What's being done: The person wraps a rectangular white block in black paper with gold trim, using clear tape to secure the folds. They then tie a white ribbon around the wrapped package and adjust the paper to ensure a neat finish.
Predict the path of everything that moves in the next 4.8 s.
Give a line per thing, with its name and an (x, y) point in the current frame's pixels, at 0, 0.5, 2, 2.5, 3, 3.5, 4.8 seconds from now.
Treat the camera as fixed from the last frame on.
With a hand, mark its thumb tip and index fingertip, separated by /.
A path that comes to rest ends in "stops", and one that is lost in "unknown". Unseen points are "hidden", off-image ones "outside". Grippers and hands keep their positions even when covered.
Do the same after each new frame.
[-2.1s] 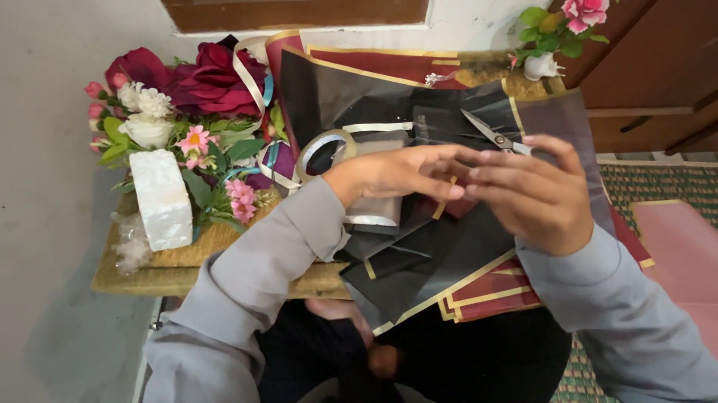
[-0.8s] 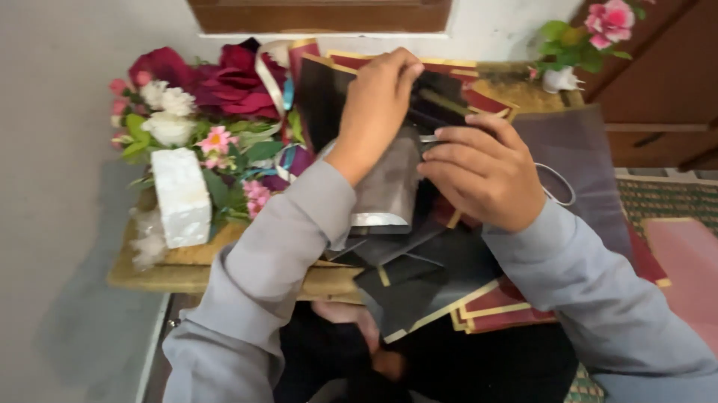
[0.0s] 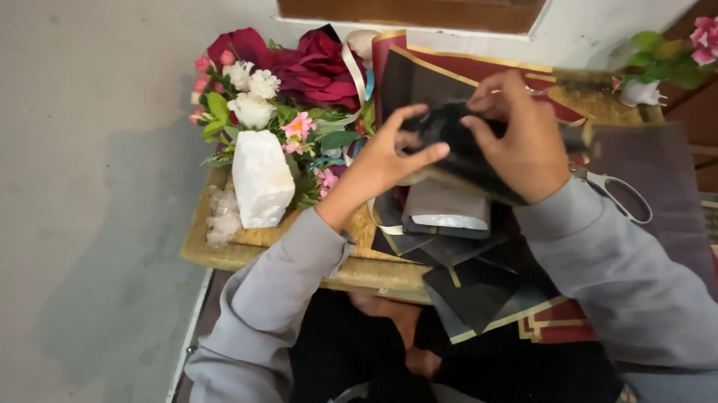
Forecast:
pleated black paper with gold trim: (471, 151) (477, 193) (484, 221) (488, 226) (494, 238) (487, 240) (484, 245)
left hand: (445, 150)/(425, 110) (423, 150)/(439, 105) (467, 212)/(497, 194) (477, 259)/(500, 211) (473, 273)/(497, 222) (471, 279)/(498, 226) (468, 277)/(499, 227)
right hand: (469, 121)/(480, 99) (496, 113)/(513, 88) (494, 171)/(510, 148) (499, 154)/(497, 167) (493, 153)/(499, 160) (463, 179)/(474, 190) (469, 174)/(478, 188)

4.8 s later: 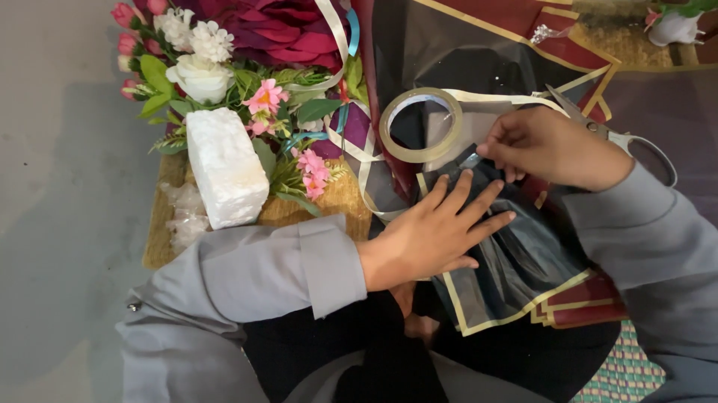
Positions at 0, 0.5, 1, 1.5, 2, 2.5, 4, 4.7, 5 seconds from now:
pleated black paper with gold trim: (505, 246) (505, 247) (507, 242) (506, 239) (508, 205) (537, 224) (480, 114) (480, 108) (484, 102)
left hand: (476, 266)/(514, 211) (476, 265)/(512, 212) (476, 261)/(518, 211) (476, 260)/(519, 210) (467, 234)/(528, 188) (571, 160)/(540, 111) (468, 165)/(462, 165) (467, 196)/(463, 192) (461, 180)/(460, 172)
right hand: (478, 149)/(488, 163) (477, 155)/(504, 129) (495, 145)/(487, 147) (500, 136)/(493, 146) (531, 110)/(530, 119) (562, 121)/(538, 119) (492, 173)/(494, 162) (484, 192)/(481, 190) (473, 170)/(472, 173)

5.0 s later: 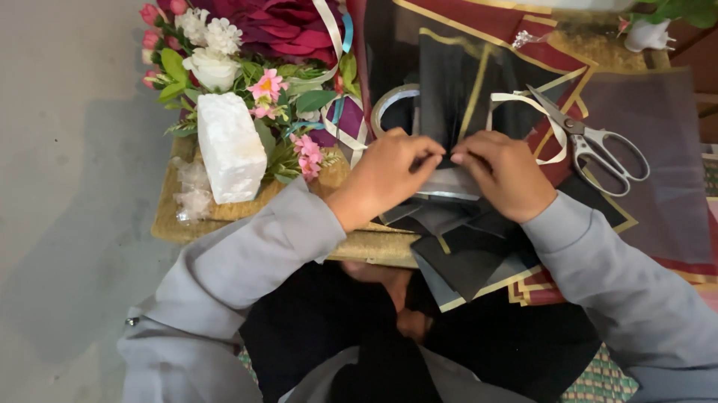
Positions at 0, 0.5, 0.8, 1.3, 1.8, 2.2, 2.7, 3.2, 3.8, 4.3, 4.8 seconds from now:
pleated black paper with gold trim: (460, 92) (468, 95) (467, 94) (523, 88) (459, 154) (458, 182) (455, 201) (461, 205) (494, 193) (510, 194) (462, 227)
block wrapped in translucent dark paper: (452, 177) (452, 177) (452, 177) (452, 177) (452, 177) (452, 177) (449, 132) (458, 134) (524, 115) (548, 99) (461, 158)
left hand: (439, 162)/(440, 156) (444, 149)/(443, 151) (432, 161)/(427, 165) (505, 77)/(514, 64) (464, 77)/(475, 69) (442, 111)/(442, 112) (425, 142)/(437, 128) (429, 145)/(443, 129) (491, 102)/(491, 101) (518, 99)/(519, 90) (446, 153)/(444, 150)
right hand: (453, 155)/(452, 159) (451, 169)/(458, 167) (459, 170)/(461, 169) (582, 72)/(552, 63) (507, 75)/(488, 77) (472, 107)/(462, 112) (463, 127)/(461, 129) (470, 123)/(464, 128) (542, 88)/(527, 87) (570, 85)/(549, 86) (477, 139)/(471, 145)

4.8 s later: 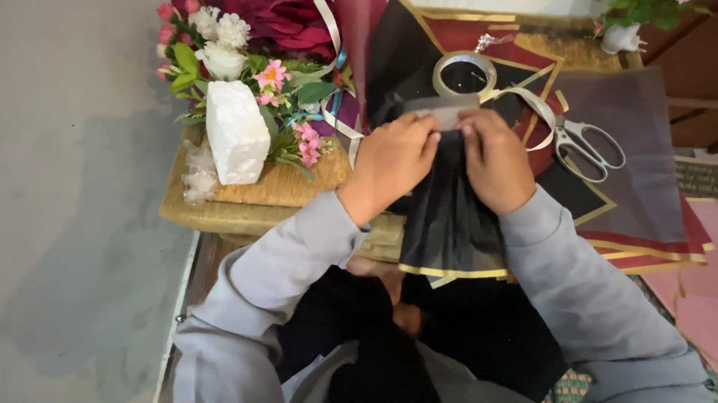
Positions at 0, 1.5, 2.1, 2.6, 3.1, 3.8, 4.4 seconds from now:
pleated black paper with gold trim: (452, 207) (456, 162) (448, 162) (450, 163) (461, 166) (459, 176) (454, 182)
block wrapped in translucent dark paper: (444, 121) hidden (409, 203) stops
left hand: (436, 136)/(434, 135) (443, 103)/(431, 111) (455, 88)/(436, 119) (446, 90)/(428, 123) (435, 92)/(419, 130) (444, 154)/(434, 108) (469, 157)/(449, 109)
right hand: (465, 126)/(460, 132) (451, 91)/(457, 108) (456, 94)/(466, 122) (449, 95)/(458, 116) (443, 104)/(449, 120) (446, 105)/(452, 122) (451, 110)/(457, 119)

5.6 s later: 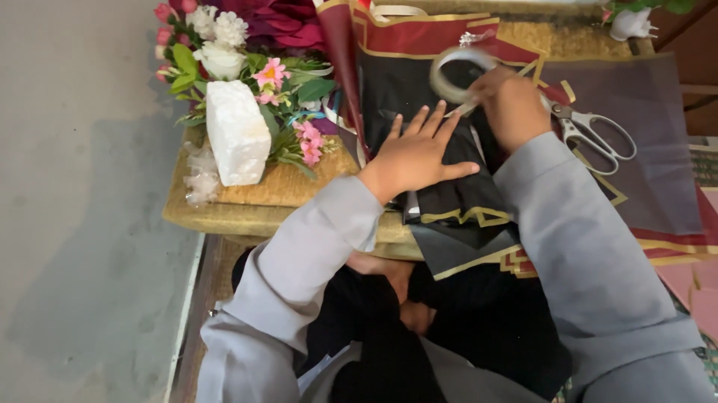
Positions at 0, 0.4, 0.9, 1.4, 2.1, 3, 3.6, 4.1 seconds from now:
pleated black paper with gold trim: (449, 179) (449, 179) (452, 176) (455, 180) (453, 172) (443, 145) (431, 145) (428, 150)
roll of clear tape: (463, 75) (613, 86) stops
white ribbon strip: (464, 109) (464, 109) (500, 90) (485, 123) (567, 129) (595, 117) stops
left hand: (476, 166)/(456, 112) (475, 168)/(456, 113) (473, 169)/(453, 108) (474, 165)/(466, 158) (460, 219)/(466, 149) (447, 187)/(457, 120) (455, 227)/(454, 117) (447, 119)/(445, 79)
right hand: (487, 95)/(470, 92) (616, 107)/(606, 97) (500, 115)/(482, 89) (503, 129)/(504, 126) (626, 115)/(616, 110) (500, 133)/(481, 106) (451, 147)/(449, 110) (448, 149)/(449, 121)

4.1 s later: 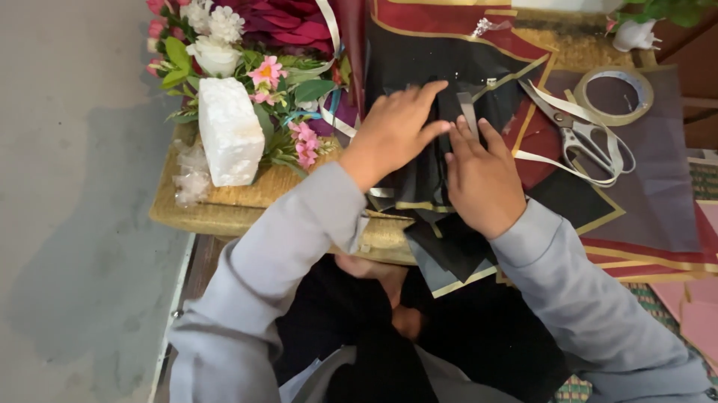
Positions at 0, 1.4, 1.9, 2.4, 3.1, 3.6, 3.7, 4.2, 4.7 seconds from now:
pleated black paper with gold trim: (426, 154) (441, 162) (439, 160) (439, 153) (439, 153) (439, 153) (440, 153) (439, 155) (437, 164)
white ribbon strip: (601, 140) (601, 140) (601, 140) (601, 140) (588, 118) (561, 111) (556, 107) (563, 93) (491, 113)
left hand: (447, 124)/(446, 82) (442, 139)/(450, 106) (469, 165)/(455, 106) (469, 166)/(471, 113) (470, 167)/(475, 118) (470, 167)/(476, 115) (472, 167)/(477, 116) (471, 170)/(476, 116) (471, 171)/(433, 69)
right hand: (447, 154)/(450, 125) (459, 92)/(462, 94) (465, 91)/(468, 93) (518, 150)/(518, 143) (521, 164)/(532, 164) (542, 129)/(548, 134) (541, 111)/(546, 120) (563, 108)/(586, 78) (456, 93)/(459, 71)

